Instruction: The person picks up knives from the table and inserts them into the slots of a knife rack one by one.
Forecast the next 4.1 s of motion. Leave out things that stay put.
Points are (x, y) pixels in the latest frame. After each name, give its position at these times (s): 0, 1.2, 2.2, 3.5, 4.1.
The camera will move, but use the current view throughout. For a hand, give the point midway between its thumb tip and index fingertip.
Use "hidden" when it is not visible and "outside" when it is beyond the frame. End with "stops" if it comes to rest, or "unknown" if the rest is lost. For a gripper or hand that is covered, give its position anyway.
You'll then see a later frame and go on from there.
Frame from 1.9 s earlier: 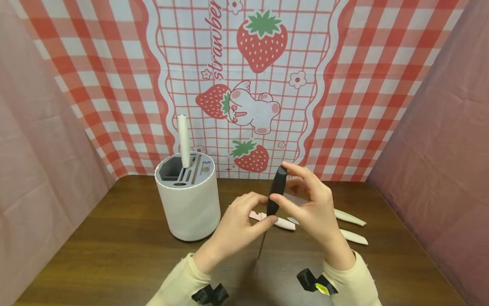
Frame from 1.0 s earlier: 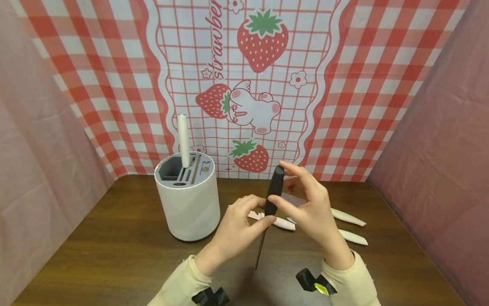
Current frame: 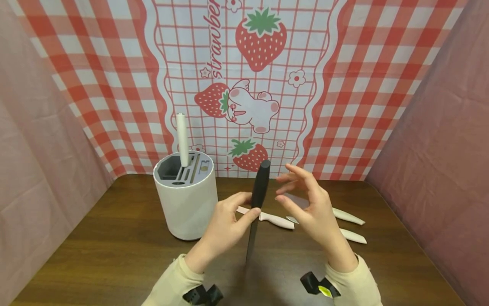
black knife: (256, 210) (229, 196) (208, 179) (179, 158) (152, 151)
left hand: (266, 203) (238, 189) (216, 177) (183, 152) (152, 142)
right hand: (286, 182) (287, 201) (290, 204) (287, 212) (286, 216)

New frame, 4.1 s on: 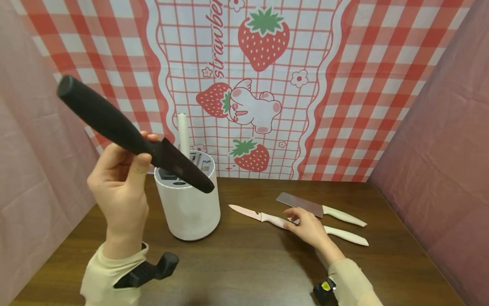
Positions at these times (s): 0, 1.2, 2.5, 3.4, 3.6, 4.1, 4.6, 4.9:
black knife: (154, 151) (133, 142) (143, 144) (158, 150) (161, 151) (166, 155) (171, 159) (172, 161)
small pink knife: (262, 217) (262, 217) (262, 217) (263, 217) (263, 215) (262, 212) (260, 208) (259, 205)
left hand: (153, 143) (129, 132) (143, 136) (161, 141) (163, 143) (168, 146) (174, 150) (176, 153)
right hand: (287, 218) (290, 223) (290, 224) (291, 222) (291, 221) (290, 215) (289, 206) (289, 201)

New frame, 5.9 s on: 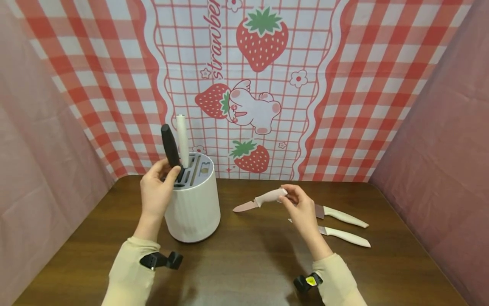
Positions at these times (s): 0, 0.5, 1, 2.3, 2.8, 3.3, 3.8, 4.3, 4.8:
small pink knife: (258, 201) (261, 200) (265, 200) (272, 205) (271, 207) (265, 207) (256, 204) (251, 206) (247, 206)
left hand: (183, 163) (183, 163) (185, 164) (181, 162) (181, 161) (216, 171) (247, 184) (256, 186) (254, 185)
right hand: (284, 191) (284, 186) (284, 185) (281, 178) (276, 176) (269, 173) (261, 171) (256, 173) (252, 173)

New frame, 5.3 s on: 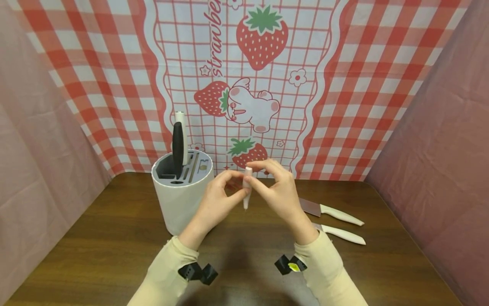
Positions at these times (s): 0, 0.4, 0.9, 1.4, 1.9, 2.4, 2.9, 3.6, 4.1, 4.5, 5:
small pink knife: (246, 204) (242, 203) (236, 199) (227, 194) (221, 194) (216, 188) (210, 177) (196, 161) (185, 150) (178, 147) (178, 147)
left hand: (253, 184) (248, 182) (240, 179) (229, 175) (221, 171) (214, 169) (205, 161) (185, 147) (173, 139) stops
right hand: (251, 172) (258, 171) (274, 181) (298, 187) (312, 197) (324, 208) (331, 222) (340, 231) (344, 235) (345, 235) unknown

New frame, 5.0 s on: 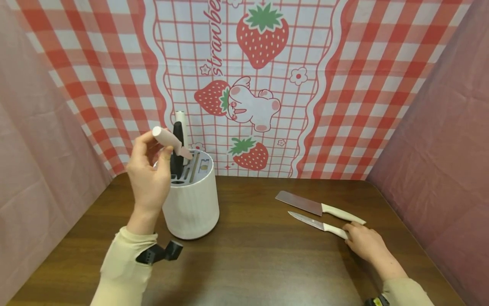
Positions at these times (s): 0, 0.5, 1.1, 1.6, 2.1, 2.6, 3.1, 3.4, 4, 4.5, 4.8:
small pink knife: (179, 147) (183, 152) (188, 155) (191, 155) stops
small cream-handled pointed knife: (324, 227) (324, 226) (324, 227) (324, 226) (324, 227) (323, 226) (322, 221) (321, 217) (318, 212) (313, 207) (310, 205)
left hand: (173, 139) (182, 142) (188, 149) (190, 148) (188, 149) (187, 152) (187, 154) (190, 157) (199, 164) (210, 172) (216, 176)

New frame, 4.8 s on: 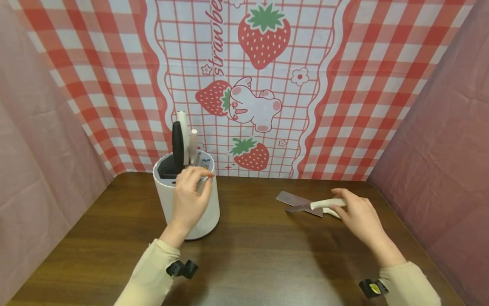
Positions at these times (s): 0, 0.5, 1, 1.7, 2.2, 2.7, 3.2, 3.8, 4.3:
small cream-handled pointed knife: (312, 206) (313, 202) (309, 202) (299, 207) (285, 211) (273, 212) (265, 210) (262, 209) (261, 209)
left hand: (217, 176) (223, 179) (232, 182) (240, 187) (254, 195) (262, 199) (270, 202) stops
right hand: (335, 199) (333, 187) (327, 183) (313, 181) (295, 181) (281, 184) (274, 185) (270, 190) (269, 191)

